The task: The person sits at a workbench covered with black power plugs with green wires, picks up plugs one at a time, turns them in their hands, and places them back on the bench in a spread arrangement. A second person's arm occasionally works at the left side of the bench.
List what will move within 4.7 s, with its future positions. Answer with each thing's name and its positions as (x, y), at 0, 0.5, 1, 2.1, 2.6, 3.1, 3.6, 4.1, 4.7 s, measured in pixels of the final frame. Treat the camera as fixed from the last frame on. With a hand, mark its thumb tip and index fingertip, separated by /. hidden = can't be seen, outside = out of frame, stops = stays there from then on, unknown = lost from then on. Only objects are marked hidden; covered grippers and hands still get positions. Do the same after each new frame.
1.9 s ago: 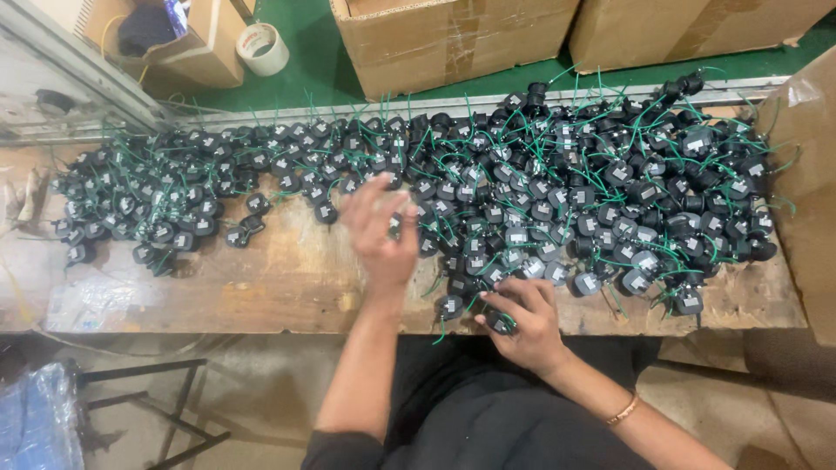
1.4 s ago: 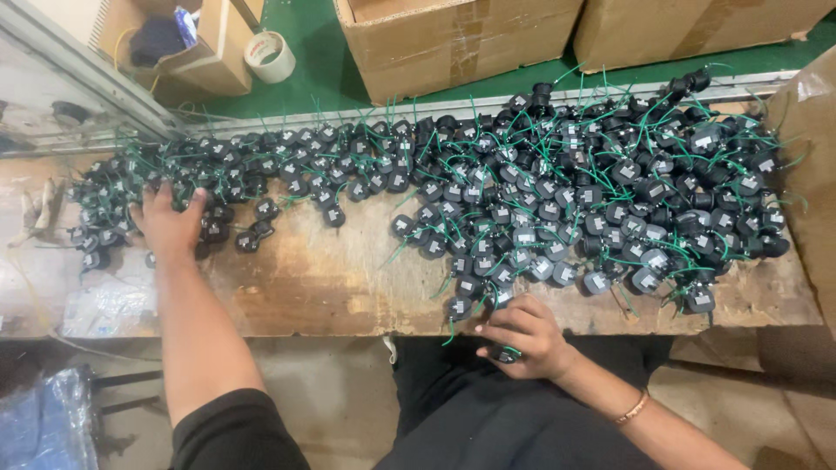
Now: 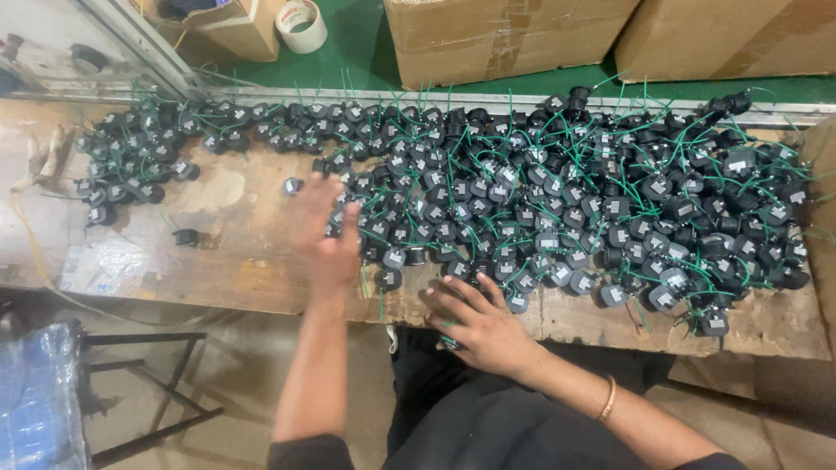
bunch of black plugs with green wires: (131, 159) (148, 136) hidden (307, 202) (285, 206) (285, 206) hidden hidden hidden
bunch of black plugs with green wires: hidden hidden hidden (121, 178) (121, 178) (129, 163) (268, 195) (257, 196) (257, 196)
left hand: (350, 189)/(336, 173) (171, 114)/(107, 88) unknown

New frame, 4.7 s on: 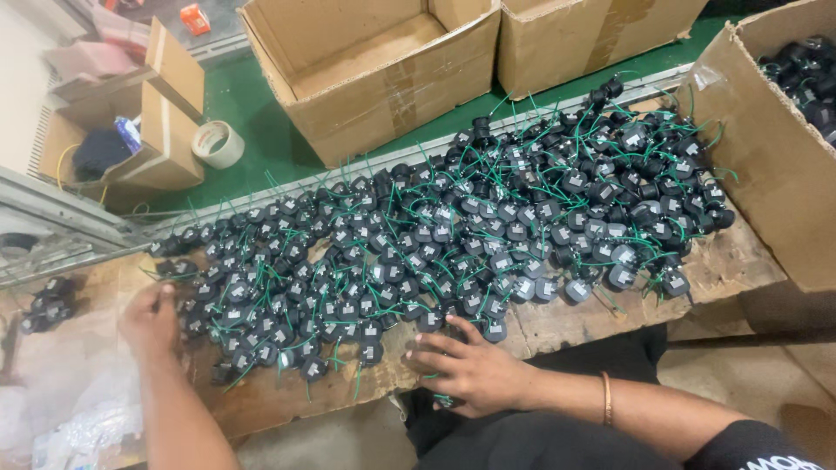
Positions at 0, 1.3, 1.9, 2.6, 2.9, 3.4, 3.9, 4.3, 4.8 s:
black plug with green wire: (444, 399) (431, 392) (435, 394) (464, 392) (506, 386) (570, 331) (558, 326) (558, 334) (560, 341)
small bunch of black plugs: (47, 307) (51, 292) (173, 285) (211, 292) (211, 292) hidden hidden hidden hidden
left hand: (177, 262)/(171, 260) (85, 264)/(8, 278) (172, 276)/(164, 247) (167, 356)/(177, 320) (219, 342)/(203, 328) (340, 349)/(323, 349) (464, 288)/(456, 286) (542, 317)/(547, 312) (565, 351)/(554, 341)
right hand: (450, 403)/(425, 383) (442, 398)/(408, 374) (437, 399)/(412, 375) (455, 398)/(439, 378) (483, 392)/(477, 373) (549, 337)/(544, 293) (543, 340)/(528, 311) (545, 354)/(527, 310) (541, 373)/(523, 332)

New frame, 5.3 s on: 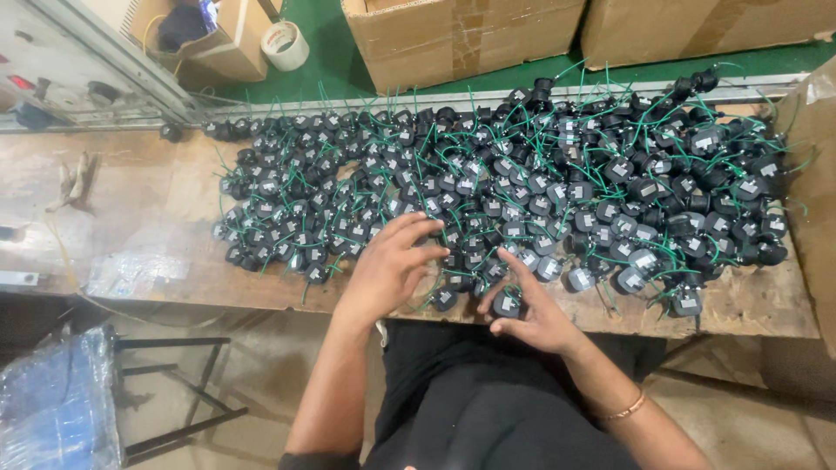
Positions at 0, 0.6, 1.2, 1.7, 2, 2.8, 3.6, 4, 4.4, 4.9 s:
black plug with green wire: (508, 304) (505, 303) (506, 320) (531, 312) (534, 311) (525, 313) (546, 310) (560, 283) (545, 286) (547, 300)
black plug with green wire: hidden hidden hidden hidden (409, 201) (505, 298) (523, 299) (530, 288) (527, 279) (532, 289)
black plug with green wire: hidden hidden hidden hidden hidden hidden (403, 212) (413, 197) (503, 290) (505, 296)
left hand: (432, 274)/(441, 259) (489, 276)/(500, 271) (506, 304)/(490, 291) (424, 210)/(429, 204) (419, 221)/(422, 201) (496, 277)/(508, 264) (466, 258)/(450, 251) (423, 199)/(418, 189) (498, 263)/(505, 255) (509, 283)/(497, 275)
right hand: (490, 328)/(499, 250) (498, 328)/(494, 277) (485, 338)/(494, 309) (495, 321)/(511, 310) (504, 318)/(501, 301) (488, 320)/(491, 275) (509, 313)/(517, 283) (548, 290)/(542, 259) (534, 287)/(531, 248) (511, 305)/(515, 277)

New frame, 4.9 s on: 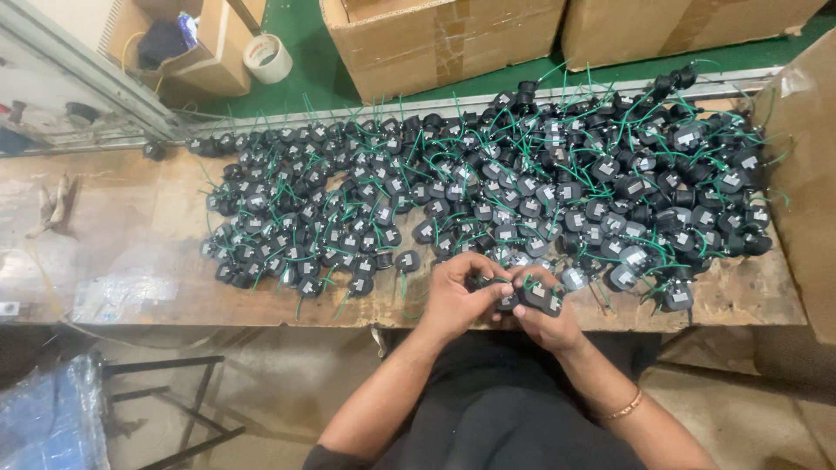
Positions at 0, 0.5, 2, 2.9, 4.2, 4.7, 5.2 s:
black plug with green wire: (532, 290) (535, 275) (538, 277) (543, 273) hidden hidden hidden
black plug with green wire: (506, 299) (515, 278) (507, 280) (523, 285) hidden hidden hidden
black plug with green wire: (408, 261) (408, 261) (408, 261) (408, 261) (381, 278) (471, 334) (460, 353)
left hand: (509, 285)/(496, 278) (412, 197)/(418, 184) (437, 313)/(445, 307) (517, 297)/(516, 282) (376, 294)/(383, 276) (458, 305)/(465, 298) (452, 329)/(453, 317)
right hand: (512, 307)/(514, 279) (536, 289)/(526, 249) (523, 309)/(525, 258) (512, 301)/(526, 240) unknown

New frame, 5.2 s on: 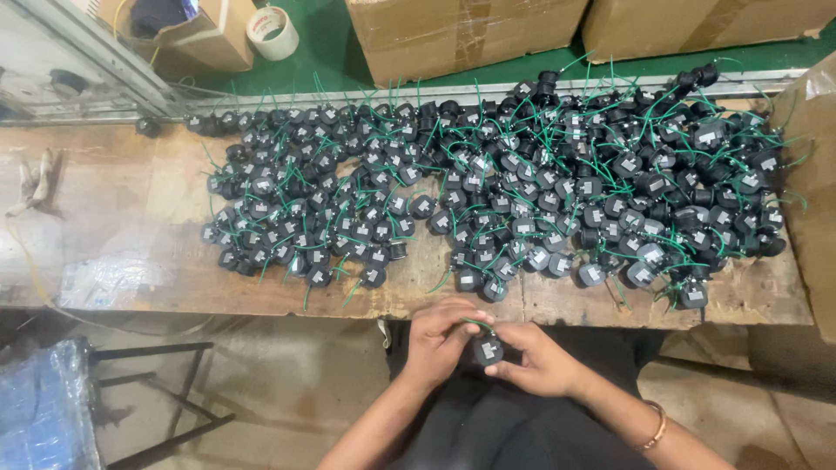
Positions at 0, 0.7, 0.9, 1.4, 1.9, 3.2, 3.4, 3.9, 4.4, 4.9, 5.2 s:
black plug with green wire: (487, 350) (516, 349) (510, 339) (500, 337) (513, 333) (501, 343) (505, 341) (515, 343) (542, 332) (531, 341) (523, 353)
black plug with green wire: (494, 289) (494, 289) (494, 289) (494, 289) (494, 289) (494, 289) (494, 289) (494, 289) (487, 291) (527, 330) (514, 354)
left hand: (481, 326)/(483, 313) (452, 312)/(440, 310) (435, 290)/(430, 276) (468, 308)/(468, 298) (477, 327)/(494, 318) (485, 319)/(497, 311) (489, 324)/(499, 315) (468, 302)/(453, 300) (468, 293)/(458, 273) (497, 333)/(492, 323) (492, 317)/(475, 309)
right hand: (490, 371)/(482, 348) (495, 362)/(499, 340) (503, 350)/(498, 327) (493, 361)/(485, 301) (499, 352)/(500, 322) (490, 362)/(485, 324) (497, 360)/(492, 324) (495, 359)/(505, 340) (505, 342)/(506, 307) (498, 351)/(500, 327) (494, 367)/(492, 341)

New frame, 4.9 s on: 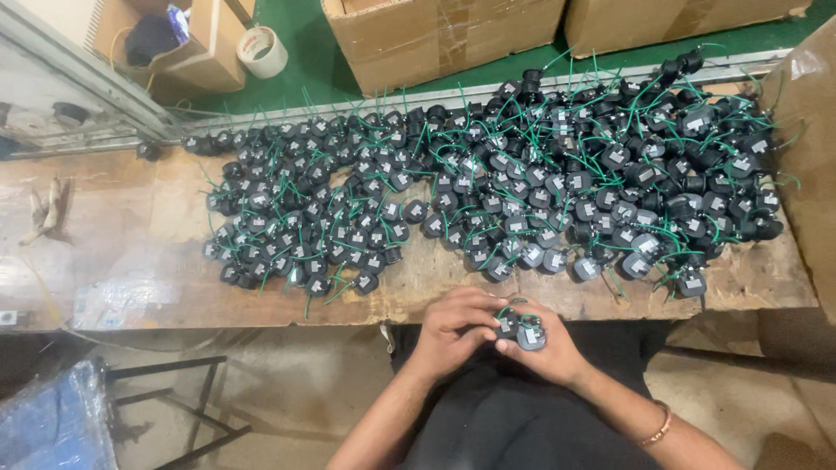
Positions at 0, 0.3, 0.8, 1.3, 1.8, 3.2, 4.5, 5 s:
black plug with green wire: (530, 337) (522, 350) (561, 308) (549, 321) (556, 320) (568, 313) (545, 331) hidden
black plug with green wire: (506, 325) (491, 349) (541, 293) (532, 307) (538, 308) (553, 299) (532, 303) hidden
black plug with green wire: (475, 258) (475, 258) (471, 253) (505, 324) (508, 321) (527, 296) (505, 302) hidden
left hand: (494, 331)/(488, 321) (488, 315)/(470, 308) (462, 275)/(463, 269) (492, 312)/(492, 305) (471, 287)/(468, 275) (479, 279)/(477, 266) (512, 327)/(487, 320) (451, 268)/(433, 225)
right hand: (497, 349)/(499, 325) (494, 365)/(489, 339) (542, 312)/(527, 281) (518, 330)/(515, 298) (528, 325)/(517, 297) (545, 322)/(544, 284) (510, 345)/(513, 291) unknown

